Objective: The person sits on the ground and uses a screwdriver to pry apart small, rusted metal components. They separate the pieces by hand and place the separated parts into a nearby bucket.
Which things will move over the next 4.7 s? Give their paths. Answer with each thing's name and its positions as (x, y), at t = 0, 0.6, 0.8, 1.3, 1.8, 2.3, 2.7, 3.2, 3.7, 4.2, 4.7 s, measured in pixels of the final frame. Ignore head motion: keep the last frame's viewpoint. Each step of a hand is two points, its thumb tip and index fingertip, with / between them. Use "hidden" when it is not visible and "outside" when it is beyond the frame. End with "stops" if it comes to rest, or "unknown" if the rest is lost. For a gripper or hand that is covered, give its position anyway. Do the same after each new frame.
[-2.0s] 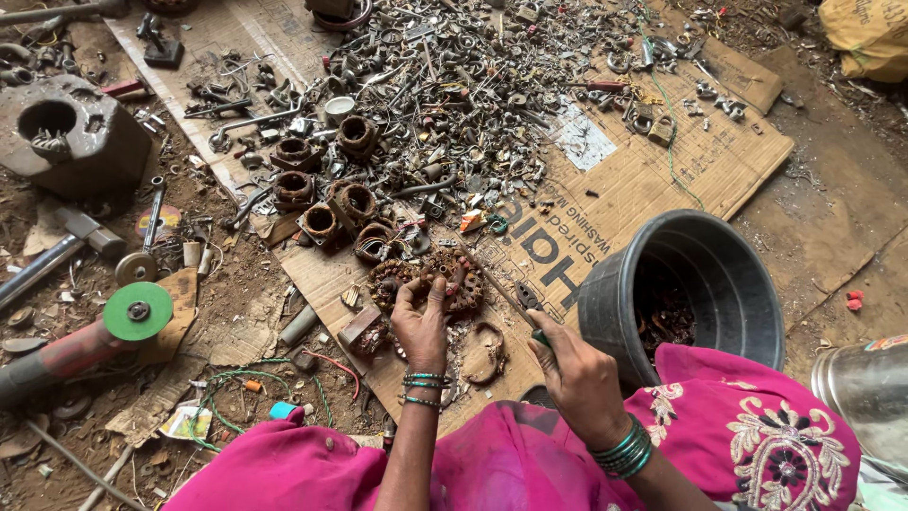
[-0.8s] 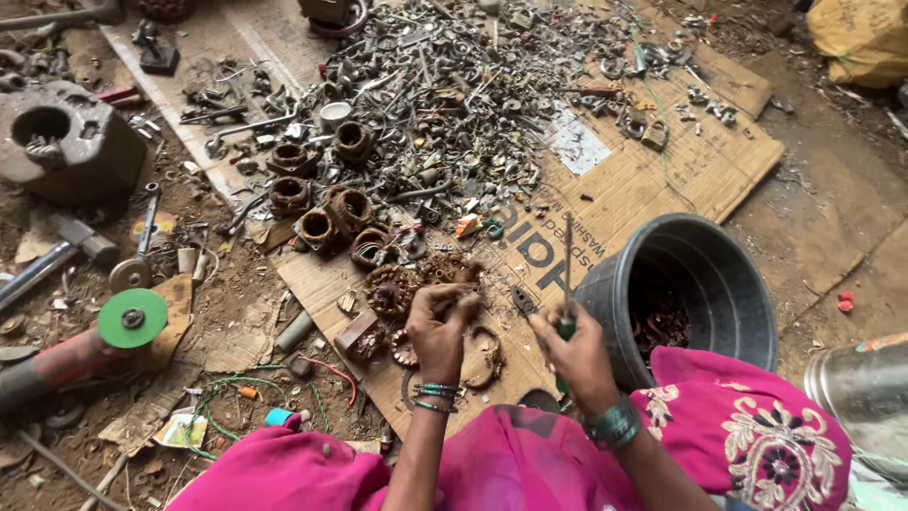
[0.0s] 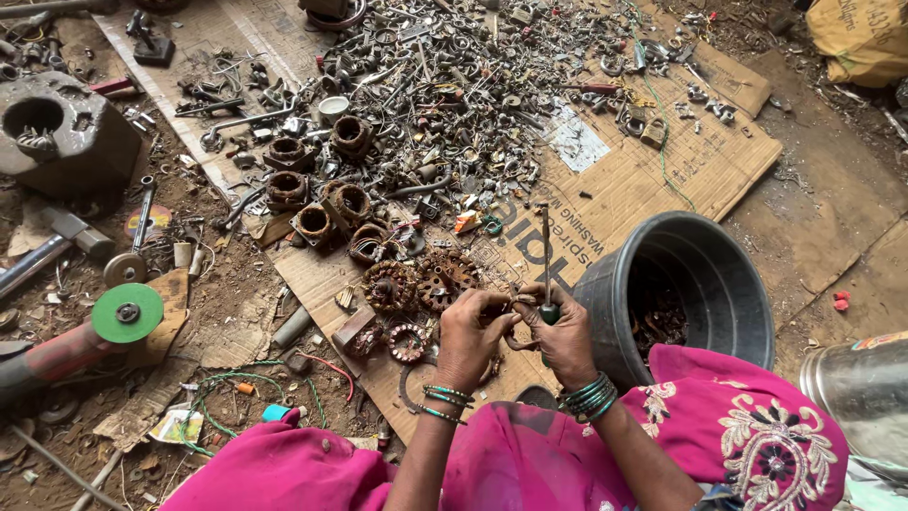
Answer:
green-handled screwdriver: (548, 290) (541, 292) (545, 295) (550, 300) (560, 293) (549, 307) (544, 309) (537, 323) (535, 307) (541, 312) (544, 309)
brown coil of wire: (516, 321) (515, 323) (522, 321) (535, 317) (500, 292) (509, 295) (516, 299) (509, 316) (506, 310) (517, 303) (519, 318)
left hand: (516, 316)/(509, 299) (513, 305)/(515, 296) (503, 299)/(502, 294) (505, 299)/(509, 300) (491, 306)/(486, 285) (507, 302)/(503, 288) (501, 295)/(496, 309) (501, 301)/(495, 321) (490, 300)/(505, 304) (508, 301)/(514, 307) (505, 313)/(514, 334)
right hand: (515, 301)/(517, 287) (515, 306)/(511, 291) (516, 302)/(511, 290) (527, 297)/(519, 289) (536, 291)/(528, 284) (539, 294)/(524, 298) (538, 316)/(525, 330) (528, 324)/(509, 312) (530, 309)/(506, 295) (540, 303)/(525, 323) (537, 318)/(513, 310)

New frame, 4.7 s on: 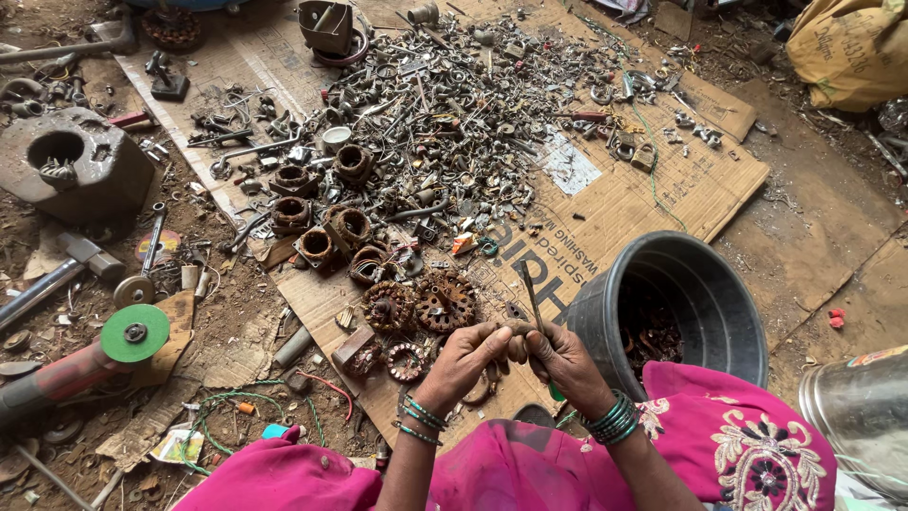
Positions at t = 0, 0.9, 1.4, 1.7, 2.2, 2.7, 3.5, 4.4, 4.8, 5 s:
green-handled screwdriver: (541, 328) (547, 325) (543, 324) (541, 324) (540, 327) (536, 328) (540, 329) (529, 343) (545, 340) (548, 342)
left hand: (503, 332)/(511, 352) (513, 323)/(521, 333) (509, 320)/(518, 339) (509, 321)/(520, 336) (509, 322)/(514, 335) (500, 318)/(507, 331) (506, 319)/(501, 338) (483, 327)/(496, 345) (471, 319)/(488, 324) (477, 322)/(488, 317)
right hand: (534, 336)/(511, 329) (540, 326)/(515, 324) (537, 328)/(513, 322) (532, 327)/(516, 333) (534, 324)/(509, 325) (530, 323)/(509, 330) (531, 324)/(507, 318) (506, 362)/(496, 335) (527, 340)/(513, 343) (540, 336)/(521, 343)

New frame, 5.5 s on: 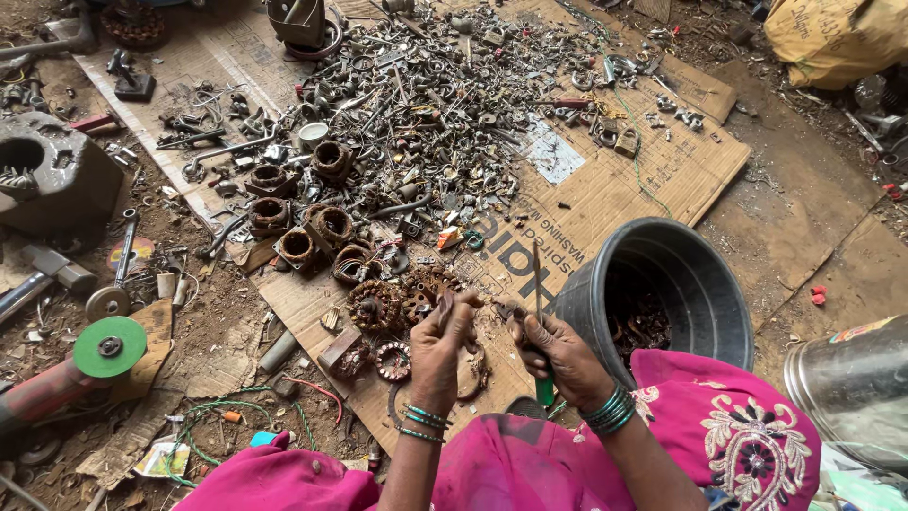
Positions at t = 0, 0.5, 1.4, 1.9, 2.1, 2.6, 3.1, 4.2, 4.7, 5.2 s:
green-handled screwdriver: (541, 324) (537, 324) (562, 317) (548, 322) (550, 322) (548, 331) (543, 340) (556, 322) (540, 335) (543, 348)
brown coil of wire: (501, 309) (500, 322) (521, 313) (506, 314) (506, 314) (509, 314) (514, 329) (503, 318) stops
left hand: (466, 312)/(472, 301) (506, 332)/(501, 311) (491, 319)/(486, 319) (493, 319)/(490, 307) (495, 319)/(491, 312) (490, 316)/(483, 304) (504, 323)/(509, 323) (504, 320)/(512, 324) (496, 323)/(507, 321) (493, 322)/(495, 314)
right hand: (533, 320)/(509, 319) (528, 324)/(521, 346) (550, 311)/(528, 319) (532, 323)/(516, 326) (529, 327)/(516, 323) (535, 322)/(509, 332) (531, 327)/(532, 349) (522, 324)/(518, 322) (521, 324)/(518, 333) (525, 331)/(516, 337)

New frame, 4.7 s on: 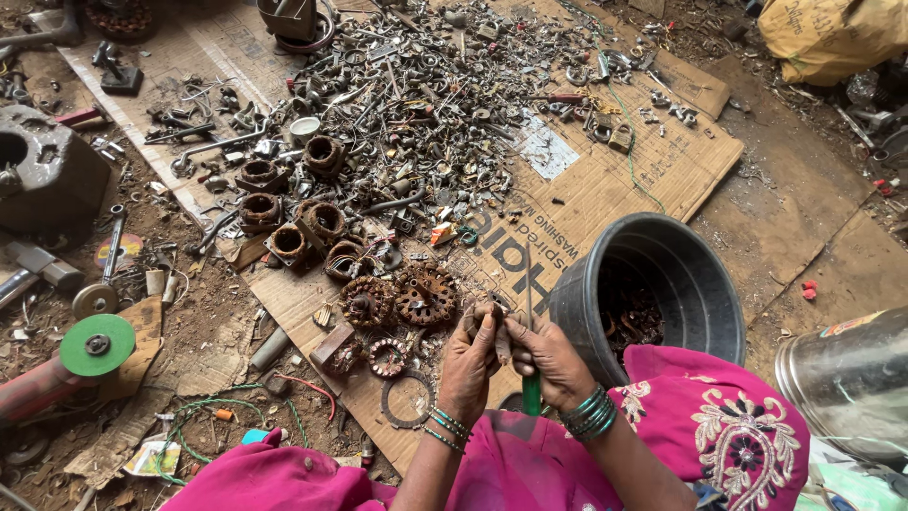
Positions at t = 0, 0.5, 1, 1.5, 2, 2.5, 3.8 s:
green-handled screwdriver: (531, 329) (533, 343) (543, 327) (542, 330) (537, 330) (549, 324) (566, 309)
brown coil of wire: (490, 317) (494, 315) (496, 308) (491, 310) (496, 312) (522, 320) (500, 315)
right hand: (512, 319)/(509, 327) (516, 326)/(507, 332) (525, 318)/(519, 329) (524, 322)/(516, 329) (519, 326)/(508, 324) (527, 318)/(511, 314) (549, 297)/(538, 314)

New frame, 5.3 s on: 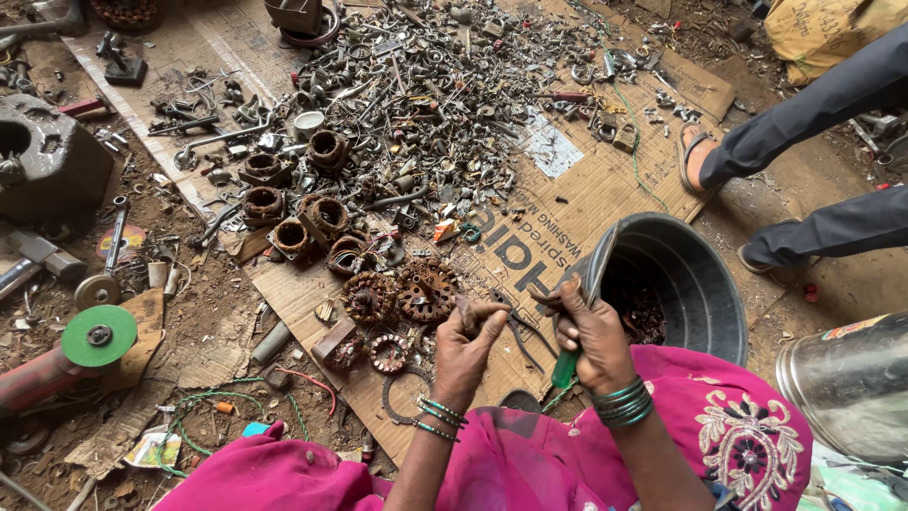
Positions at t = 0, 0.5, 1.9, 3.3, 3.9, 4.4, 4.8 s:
green-handled screwdriver: (586, 308) (569, 316) (564, 313) (571, 310) (563, 317) (542, 326) (538, 336)
brown coil of wire: (499, 308) (506, 310) (498, 306) (507, 319) (513, 330) (498, 315) (494, 318)
left hand: (501, 314)/(505, 308) (504, 316)/(508, 310) (496, 313)/(489, 296) (521, 350)/(517, 317) (516, 330)/(523, 327) (504, 318)/(508, 309) (505, 317)/(499, 308)
right hand: (570, 289)/(557, 303) (533, 316)/(528, 301) (537, 316)/(524, 300) (544, 322)/(533, 306) (537, 325)/(527, 314) (514, 330)/(508, 313) (515, 334)/(512, 309)

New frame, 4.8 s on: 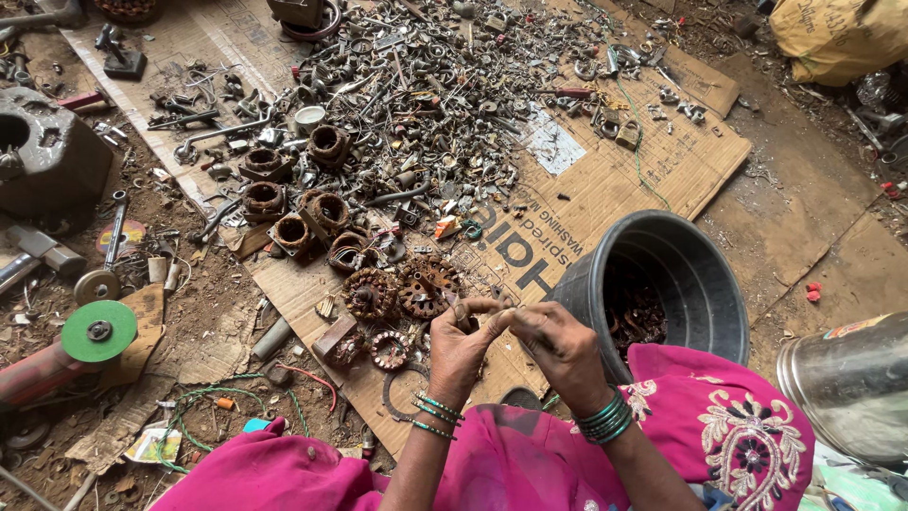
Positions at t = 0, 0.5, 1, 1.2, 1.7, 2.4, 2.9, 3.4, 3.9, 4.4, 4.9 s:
green-handled screwdriver: (539, 335) (547, 333) (550, 327) (556, 325) (558, 326) (544, 331) (545, 334) (519, 334) stops
brown coil of wire: (495, 317) (496, 314) (500, 315) (499, 309) (510, 314) (498, 314) (450, 295) (443, 295) stops
left hand: (506, 315)/(500, 307) (494, 315)/(497, 311) (483, 307)/(490, 321) (478, 301)/(487, 314) (512, 317)/(509, 304) (485, 304)/(508, 308) (434, 290)/(453, 285) stops
right hand: (516, 333)/(513, 308) (513, 339)/(511, 312) (519, 338)/(513, 319) (533, 324)/(516, 316) (552, 310)/(535, 335) (531, 318)/(516, 336) (544, 348)/(530, 309) (535, 363)/(517, 324) stops

